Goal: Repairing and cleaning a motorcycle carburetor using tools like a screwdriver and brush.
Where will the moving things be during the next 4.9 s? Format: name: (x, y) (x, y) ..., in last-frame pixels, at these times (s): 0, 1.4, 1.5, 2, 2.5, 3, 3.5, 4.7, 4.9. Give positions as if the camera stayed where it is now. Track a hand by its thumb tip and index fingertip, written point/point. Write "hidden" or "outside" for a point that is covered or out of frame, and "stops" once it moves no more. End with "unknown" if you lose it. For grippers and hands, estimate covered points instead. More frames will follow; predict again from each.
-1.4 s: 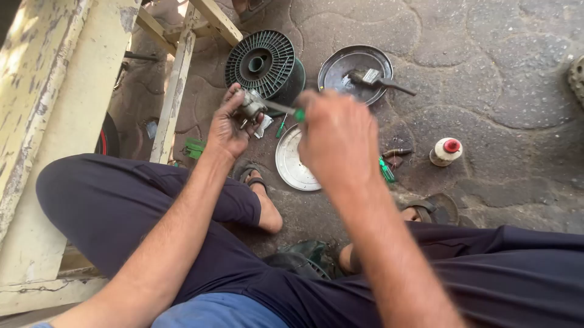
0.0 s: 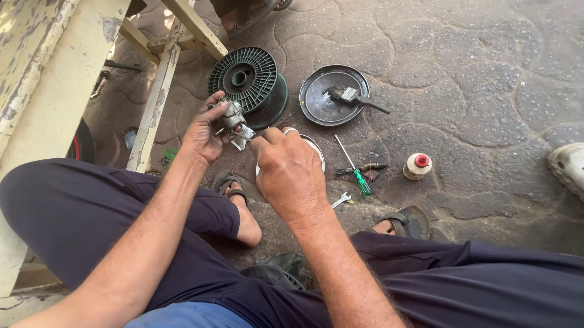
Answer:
grey metal carburetor: (231, 116) (226, 108) (227, 106) (220, 109) (233, 110) (225, 107) stops
long green-handled screwdriver: (253, 141) hidden hidden (237, 142) (241, 139) (245, 135) (249, 132) (251, 135) (254, 139)
left hand: (225, 105)/(221, 94) (228, 105)/(218, 95) (233, 104)/(220, 93) (225, 101)/(213, 94) (234, 102)/(219, 90) (231, 101)/(216, 87) (236, 106)/(221, 91) stops
right hand: (266, 154)/(257, 146) (251, 137)/(240, 86) (246, 128)/(243, 109) (249, 132)/(232, 94) (243, 122)/(251, 84) (269, 138)/(272, 137) (253, 160)/(265, 133) (271, 150)/(268, 144) (257, 151)/(269, 137)

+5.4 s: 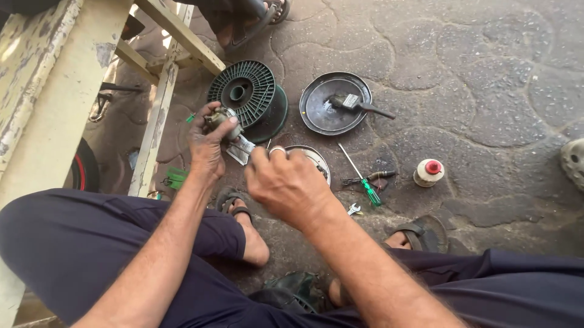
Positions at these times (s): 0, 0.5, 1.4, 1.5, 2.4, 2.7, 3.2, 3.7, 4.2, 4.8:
grey metal carburetor: (224, 124) (224, 124) (209, 118) (209, 117) (212, 120) (211, 120) (210, 119) (211, 118) (212, 117) (207, 115)
long green-handled screwdriver: (249, 155) (258, 163) (251, 119) (242, 123) (240, 127) (240, 128) (240, 131) (240, 131) (242, 127) (245, 129)
left hand: (234, 121)/(218, 103) (233, 124)/(218, 105) (213, 115)/(197, 99) (212, 114)/(196, 98) (217, 116)/(203, 96) (217, 114)/(201, 96) (220, 115)/(202, 96) (222, 117)/(201, 99) (224, 117)/(205, 101) (221, 113)/(204, 95)
right hand: (268, 176)/(270, 174) (264, 183)/(267, 173) (280, 148)/(270, 131) (267, 142)/(256, 128) (263, 154)/(252, 137) (263, 155)/(252, 137) (260, 158)/(256, 147) (263, 163)/(257, 149) (266, 142)/(260, 114) (252, 156)/(261, 121)

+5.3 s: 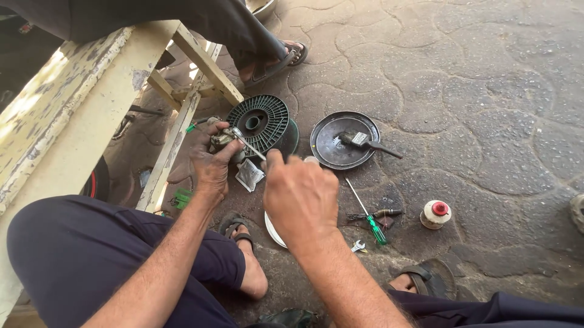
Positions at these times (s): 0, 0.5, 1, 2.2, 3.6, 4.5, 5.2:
grey metal carburetor: (227, 143) (227, 146) (228, 145) (233, 145) stops
long green-handled screwdriver: (262, 157) (267, 165) (262, 157) (269, 168) (259, 165) (254, 169) (259, 169)
left hand: (240, 143)/(227, 125) (240, 145)/(229, 127) (239, 145)/(228, 125) (248, 151)/(239, 131) stops
right hand: (280, 170)/(282, 161) (272, 174)/(284, 171) (287, 179)/(281, 167) (278, 190)/(270, 178) (284, 186)/(277, 170) (271, 190)/(274, 190) (273, 190)/(279, 159)

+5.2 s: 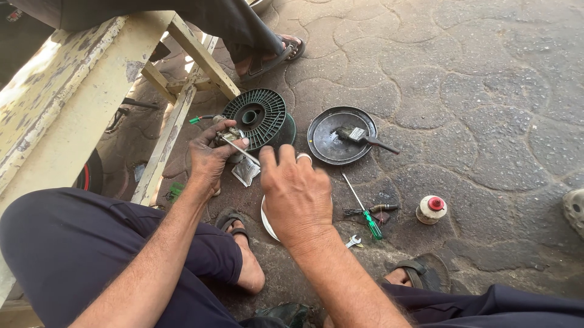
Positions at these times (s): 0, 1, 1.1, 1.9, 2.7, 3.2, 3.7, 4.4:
grey metal carburetor: (231, 142) (228, 137) (228, 136) (231, 138) (231, 142) (237, 144) (242, 149) (256, 133)
long green-handled screwdriver: (255, 161) (253, 159) (249, 151) (257, 169) (260, 169) (263, 165) (269, 134) (272, 115)
left hand: (245, 143)/(234, 124) (243, 139)/(232, 121) (243, 139)/(232, 121) (246, 144)/(237, 123) (247, 147)/(238, 129) (253, 150)/(245, 131) (234, 126)/(243, 133) (194, 104)/(213, 100)
right hand: (269, 182)/(276, 152) (268, 181)/(271, 149) (274, 180)/(269, 146) (267, 178)/(261, 161) (267, 190)/(272, 186) (284, 193)/(275, 170) (264, 160)/(266, 145) (236, 147)/(272, 126)

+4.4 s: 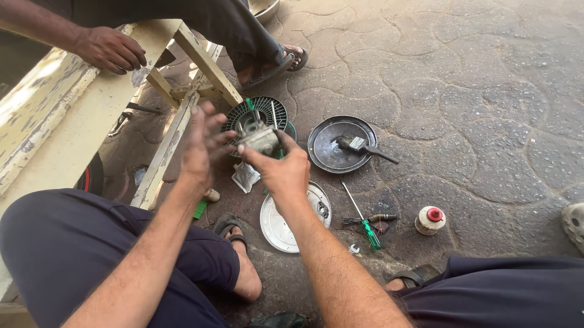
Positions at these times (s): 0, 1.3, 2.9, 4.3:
grey metal carburetor: (259, 141) (202, 136) (197, 139) (198, 145)
long green-handled screwdriver: (276, 124) (231, 182) (231, 196) (236, 191)
left hand: (199, 112)/(218, 107) (188, 120)/(214, 118) (182, 118)/(202, 121) (183, 126)/(197, 126)
right hand: (239, 155)/(275, 134) (252, 213)/(245, 193) (235, 209)/(236, 197) (242, 218)/(252, 202)

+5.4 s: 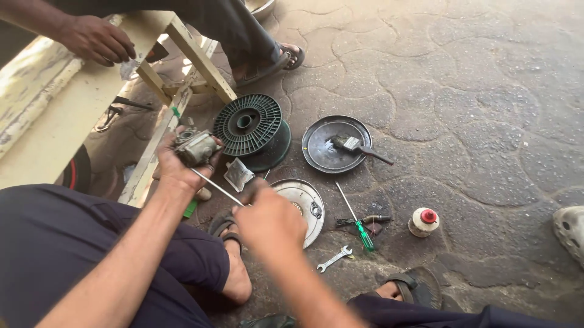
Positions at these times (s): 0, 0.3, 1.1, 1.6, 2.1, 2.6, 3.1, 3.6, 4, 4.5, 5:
grey metal carburetor: (196, 148) (198, 147) (195, 146) (185, 140) (184, 138) (187, 139) (195, 148) (195, 151) (193, 150) (191, 150) (193, 145)
long green-handled screwdriver: (236, 201) (224, 188) (223, 199) (229, 156) (232, 154) (241, 161) (252, 167) (255, 174) (251, 175) (239, 162) (249, 170)
left hand: (179, 129)/(191, 130) (185, 127)/(202, 130) (180, 125)/(198, 127) (170, 113)/(191, 116) (173, 115)/(189, 116) (173, 115)/(189, 117) (187, 125)/(198, 129) (185, 128)/(197, 131) (185, 127)/(194, 131) (185, 128)/(195, 132) (183, 124)/(201, 129)
right hand: (239, 209)/(248, 200) (241, 223)/(249, 202) (229, 218)/(225, 207) (240, 181)/(241, 162) (243, 178)/(244, 161) (251, 182)/(244, 163) (253, 186)/(248, 166) (251, 186)/(261, 169) (258, 192)/(264, 189) (259, 192)/(260, 172) (250, 192)/(255, 173)

